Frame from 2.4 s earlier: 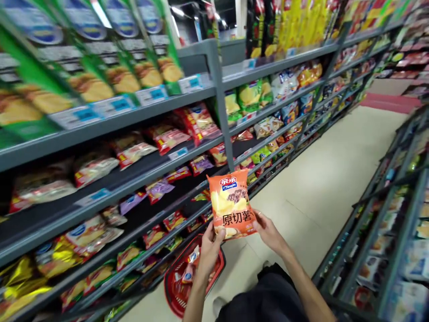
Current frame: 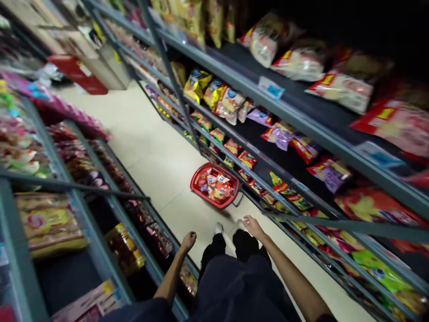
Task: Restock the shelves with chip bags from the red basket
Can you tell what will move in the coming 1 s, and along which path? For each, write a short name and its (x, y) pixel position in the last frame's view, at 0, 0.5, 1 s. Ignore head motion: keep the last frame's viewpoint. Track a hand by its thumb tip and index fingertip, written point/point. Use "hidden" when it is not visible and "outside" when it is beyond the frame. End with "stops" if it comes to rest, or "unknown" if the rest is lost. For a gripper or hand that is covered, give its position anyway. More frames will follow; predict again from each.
orange chip bag: (222, 192) (218, 183) (213, 196)
left hand: (198, 234)/(197, 236) (199, 231)/(201, 236) (212, 211)/(206, 198)
right hand: (244, 222)/(243, 219) (221, 190)/(226, 182) (226, 209)/(230, 201)

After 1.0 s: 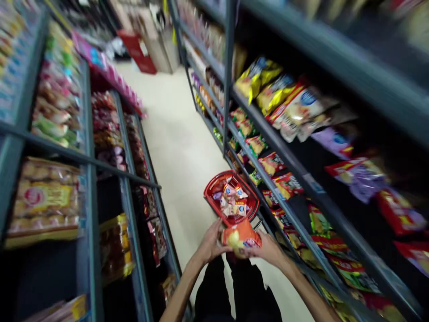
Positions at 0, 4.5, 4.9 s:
orange chip bag: hidden (219, 177) (228, 188)
left hand: (231, 251)/(224, 224) (191, 259)/(194, 267) (184, 194)/(187, 194)
right hand: (252, 259)/(257, 244) (217, 181)/(217, 180) (247, 185)/(252, 185)

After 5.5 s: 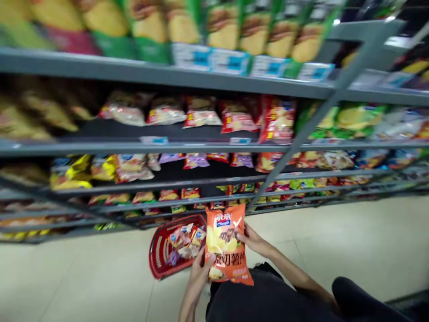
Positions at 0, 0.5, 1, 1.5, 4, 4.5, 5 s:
orange chip bag: (227, 244) (329, 209) (351, 230) (343, 195) hidden hidden hidden
left hand: (214, 251)/(212, 242) (318, 231)/(305, 223) (302, 218)/(304, 216) (337, 212)/(317, 199) (225, 307)/(226, 303) unknown
right hand: (238, 233)/(235, 223) (347, 216)/(332, 206) (362, 227)/(343, 224) (364, 215)/(352, 199) (258, 232)/(259, 235) (184, 236)/(187, 233) (164, 245)/(169, 243)

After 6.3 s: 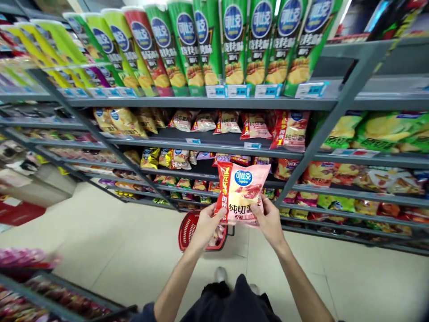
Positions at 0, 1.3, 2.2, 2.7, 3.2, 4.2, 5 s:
pink and red Copico chip bag: (243, 192) (252, 134) (258, 130) stops
cream and red Copico chip bag: hidden (217, 231) (217, 231) (217, 231) (217, 231) (208, 235) (222, 171)
left hand: (228, 208)/(228, 204) (242, 143)/(237, 137) (244, 133)/(239, 129) unknown
right hand: (252, 204)/(253, 193) (256, 150)/(263, 138) (269, 168)/(272, 159) (255, 257)/(253, 260) (217, 237)/(218, 235) unknown

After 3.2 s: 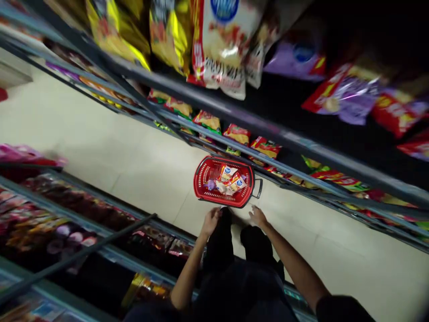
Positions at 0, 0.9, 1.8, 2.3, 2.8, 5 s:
cream and red Copico chip bag: (236, 182) (237, 204) (407, 162) hidden outside hidden
left hand: (222, 207)/(222, 209) (223, 204)/(221, 191) unknown

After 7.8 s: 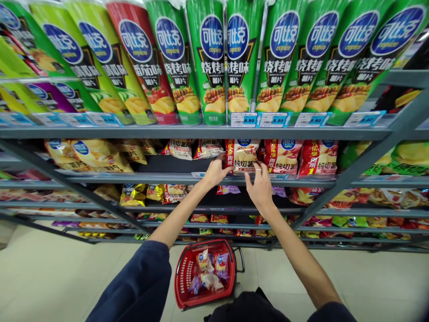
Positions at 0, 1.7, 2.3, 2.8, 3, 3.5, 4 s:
left hand: (234, 166)/(231, 156) (229, 152)/(235, 148) (199, 202)/(203, 203) unknown
right hand: (248, 172)/(252, 162) (243, 167)/(257, 156) (257, 230)/(256, 220) unknown

